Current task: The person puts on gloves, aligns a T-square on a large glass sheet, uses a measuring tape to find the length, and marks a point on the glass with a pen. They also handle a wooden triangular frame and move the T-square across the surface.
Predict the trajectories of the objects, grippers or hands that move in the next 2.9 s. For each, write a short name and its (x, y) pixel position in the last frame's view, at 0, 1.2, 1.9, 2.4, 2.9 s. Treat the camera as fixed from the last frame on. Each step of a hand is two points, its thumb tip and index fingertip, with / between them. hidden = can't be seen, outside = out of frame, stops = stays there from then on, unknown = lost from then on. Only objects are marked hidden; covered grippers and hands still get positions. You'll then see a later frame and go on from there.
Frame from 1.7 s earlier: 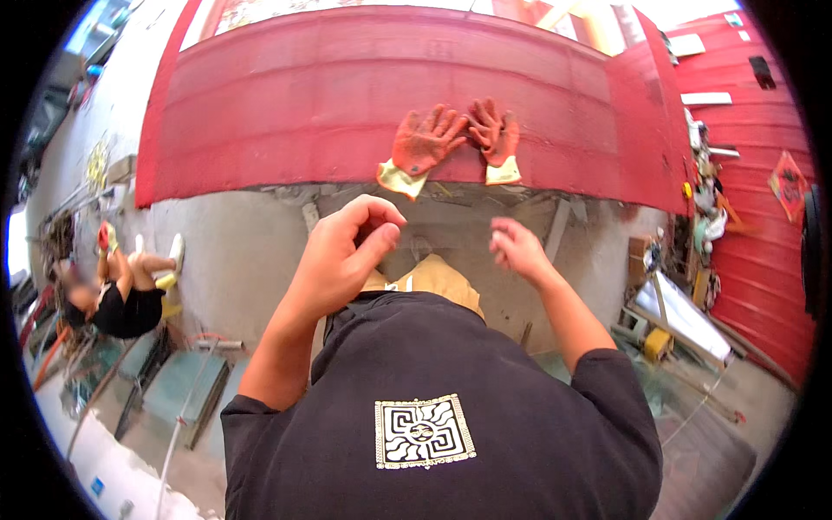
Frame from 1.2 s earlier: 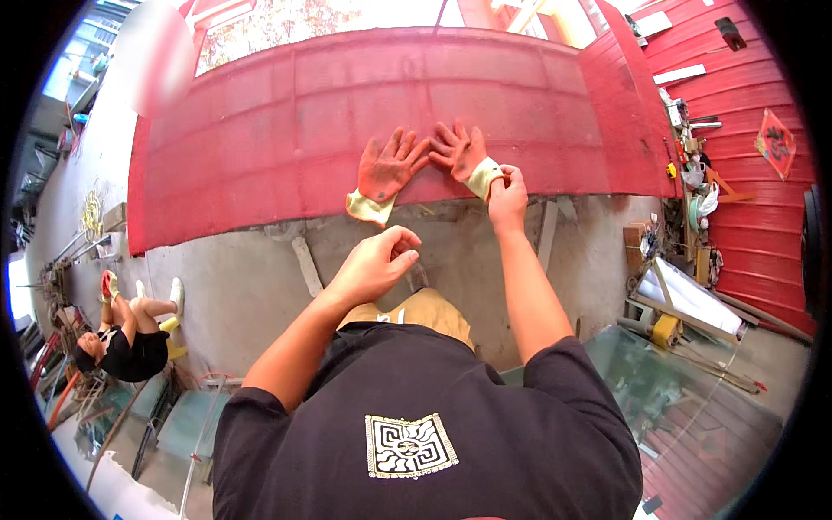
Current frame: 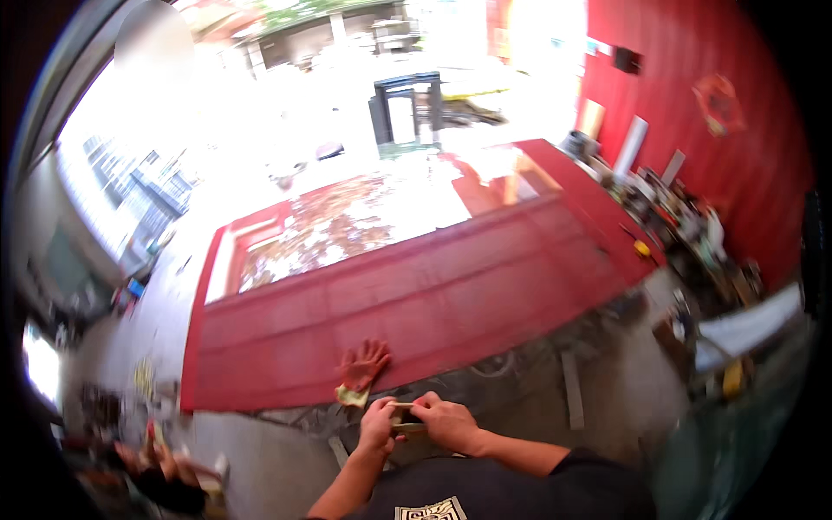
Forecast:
red and yellow work glove: (408, 417) (280, 417) (304, 385) (284, 377) (267, 478)
left hand: (391, 403)/(395, 397) (381, 400)/(377, 400) (372, 384)/(370, 375) (370, 394)/(366, 380) (348, 420)/(350, 403)
right hand: (424, 421)/(419, 416) (355, 366)/(338, 362) (351, 331)/(334, 328) (322, 296)/(297, 291) (269, 410)/(298, 438)

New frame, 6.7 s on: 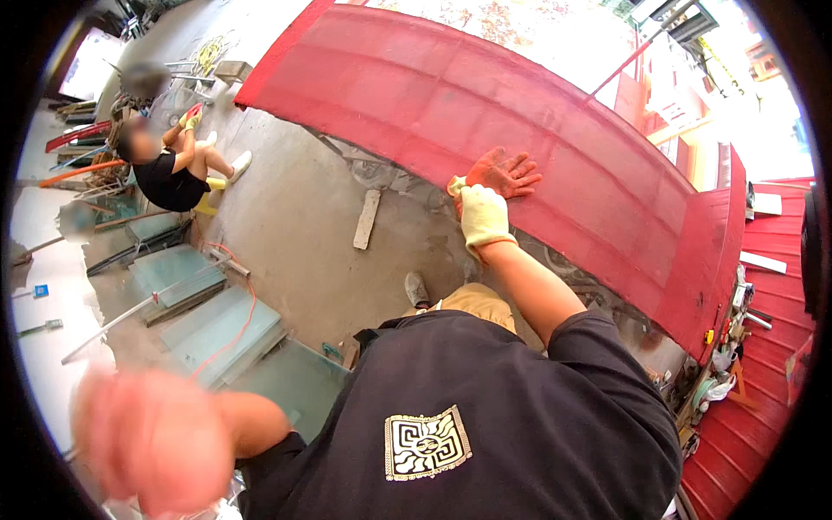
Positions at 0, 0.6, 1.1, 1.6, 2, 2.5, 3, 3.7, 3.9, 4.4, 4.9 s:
red and yellow work glove: (485, 218) (491, 238) (440, 272) (427, 259) (429, 248) (434, 248) (418, 270) (403, 303) (421, 301) (419, 315) (393, 321)
red and yellow work glove: (498, 175) (424, 221) (387, 237) (343, 197) (361, 196) (366, 211) (352, 228) (347, 234) (338, 226) (340, 237) (328, 253)
left hand: (141, 481)/(102, 451) (432, 241)/(427, 234) (406, 252)/(409, 248) (357, 198)/(344, 167) (380, 206)/(388, 187) (383, 225)/(379, 197) (376, 211)/(367, 184) (352, 183)/(375, 173) (337, 172)/(350, 157) (336, 183)/(348, 168) (325, 198)/(345, 193)
right hand: (461, 199)/(470, 199) (445, 205)/(449, 217) (391, 253)/(401, 252) (378, 248)/(389, 247) (373, 259)/(388, 231) (394, 241)/(396, 234) (375, 278)/(389, 269) (354, 311)/(379, 309) (374, 307)/(397, 309) (365, 325)/(385, 320) (340, 335)/(376, 329)

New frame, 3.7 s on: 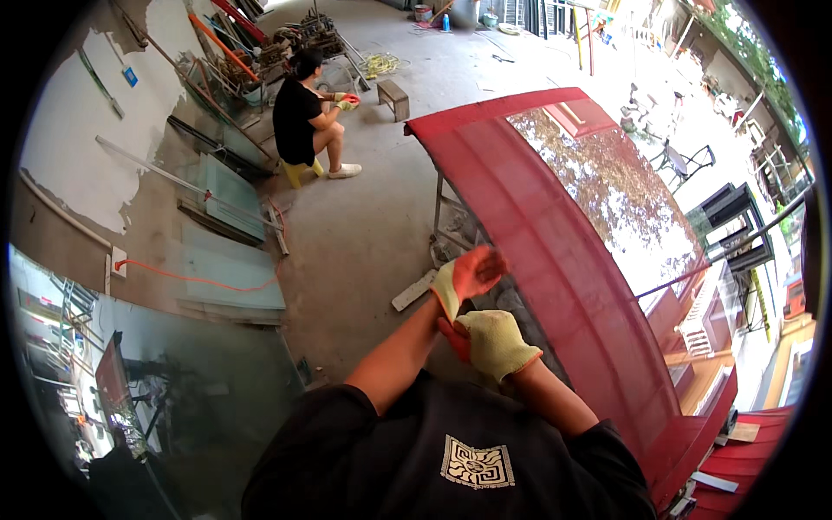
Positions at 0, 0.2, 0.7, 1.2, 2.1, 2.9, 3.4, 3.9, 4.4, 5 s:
red and yellow work glove: (491, 343) (498, 352) (492, 360) (474, 354) (505, 333) (515, 346) (457, 316) (366, 189) (329, 170) (217, 122)
red and yellow work glove: (468, 277) (471, 266) (462, 275) (441, 281) (474, 312) (497, 272) (387, 242) (327, 270) (301, 223) (204, 204)
left hand: (485, 246)/(499, 251) (492, 232)/(502, 228) (480, 238)/(489, 235) (455, 243)/(468, 250) (514, 318)/(518, 309) (495, 215)/(529, 200) (367, 188)/(398, 167) (370, 236)/(364, 228) (338, 198)/(333, 205) (210, 178)/(215, 180)
right hand: (451, 330)/(466, 340) (460, 338)/(473, 349) (444, 347)/(453, 354) (425, 342)/(450, 355) (480, 301)/(481, 295) (490, 302)/(472, 308) (406, 295)/(410, 310) (339, 156)/(356, 136) (308, 143)/(303, 150) (186, 128)/(180, 133)

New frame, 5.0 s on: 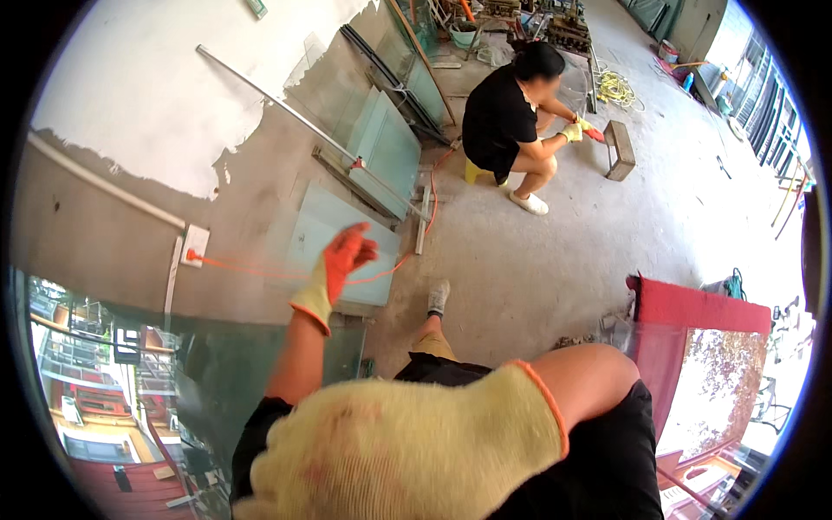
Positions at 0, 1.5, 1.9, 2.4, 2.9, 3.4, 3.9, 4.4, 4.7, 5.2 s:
aluminium T-square glass cutter: (341, 148) (511, 183) (659, 286) (642, 397) (609, 367) (619, 360) (620, 372) stops
red and yellow work glove: (410, 448) (507, 303) (595, 385) (666, 438) (499, 421) (529, 390) (537, 389) (527, 386) stops
red and yellow work glove: (334, 273) (527, 46) (645, 192) (605, 373) (670, 360) (681, 358) (678, 364) stops
left hand: (357, 235)/(366, 228) outside (705, 171)/(711, 187) (630, 406)/(616, 409) (692, 386)/(687, 391) (701, 385)/(692, 390) (689, 391)/(696, 399) (687, 384)/(686, 392) (693, 389)/(688, 397) (683, 386)/(691, 393)
right hand: (329, 513)/(309, 497) (494, 268)/(520, 256) (627, 337)/(612, 343) (702, 404)/(701, 413) (542, 399)/(529, 385) (566, 374)/(559, 360) (570, 384)/(563, 370) (560, 383)/(553, 372) stops

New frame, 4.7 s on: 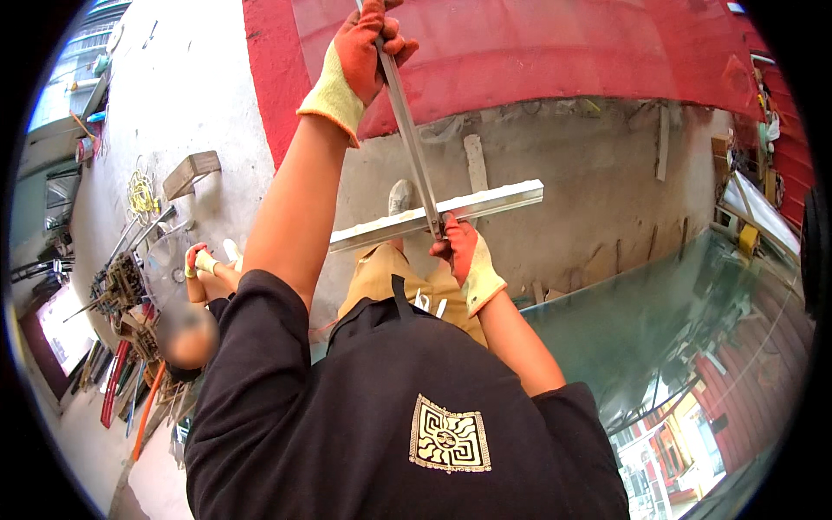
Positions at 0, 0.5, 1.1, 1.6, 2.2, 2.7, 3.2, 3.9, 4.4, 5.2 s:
aluminium T-square glass cutter: (408, 133) (410, 136) (413, 142) (420, 145) (443, 145) (444, 146) (444, 143) (494, 123) (405, 110) (458, 68)
red and yellow work glove: (469, 261) (468, 264) (471, 263) (474, 263) (483, 261) (486, 261) (485, 261) (516, 247) (454, 255) (515, 233)
red and yellow work glove: (354, 71) (350, 76) (351, 82) (353, 85) (374, 81) (375, 82) (371, 88) (412, 68) (365, 78) (428, 64)
left hand: (382, 7)/(402, 2) (385, 27)/(393, 1) (388, 20)/outside (389, 16)/(399, 2) (423, 13)/(425, 17) (423, 16)/(423, 15) (424, 12)/(426, 6) (477, 13)/(484, 15) (399, 27)/(402, 29) (458, 26)/(459, 33)
right hand: (452, 216)/(441, 226) (453, 217)/(440, 221) (453, 218)/(441, 219) (460, 216)/(448, 219) (477, 213)/(466, 214) (479, 212)/(466, 215) (481, 212)/(466, 215) (521, 203)/(512, 197) (453, 201)/(440, 206) (508, 188)/(495, 194)

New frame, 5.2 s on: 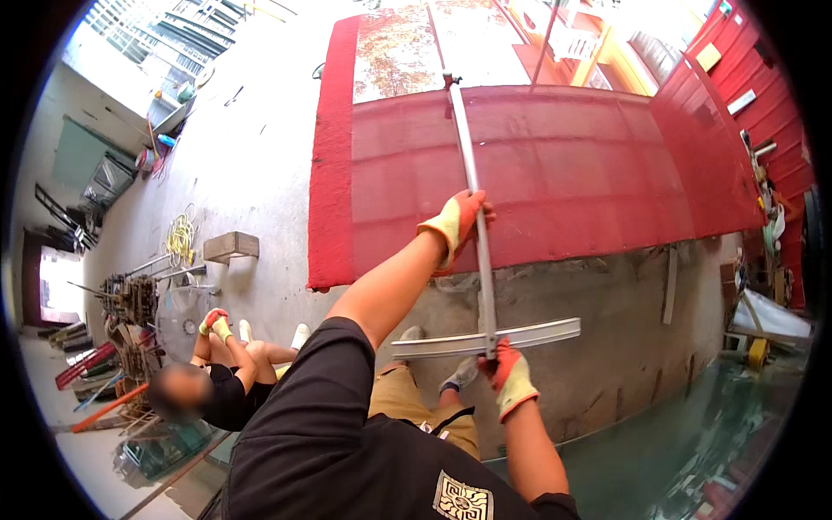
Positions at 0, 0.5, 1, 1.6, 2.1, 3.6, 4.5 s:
aluminium T-square glass cutter: (480, 227) (401, 235) (381, 239) (379, 240) (380, 237) (604, 219) (712, 208)
red and yellow work glove: (511, 377) (444, 386) (430, 390) (425, 390) (425, 389) (624, 341) (724, 291)
red and yellow work glove: (456, 222) (383, 238) (363, 238) (360, 235) (367, 232) (571, 184) (694, 181)
left hand: (483, 191)/(484, 197) (402, 202)/(404, 208) (376, 201)/(385, 206) (371, 196)/(380, 205) (379, 198)/(383, 207) (595, 171)/(595, 179) (704, 173)/(701, 181)
right hand: (510, 337)/(498, 341) (428, 351)/(417, 356) (410, 354)/(397, 361) (409, 357)/(396, 361) (408, 357)/(397, 360) (629, 302)/(614, 316) (726, 266)/(719, 276)

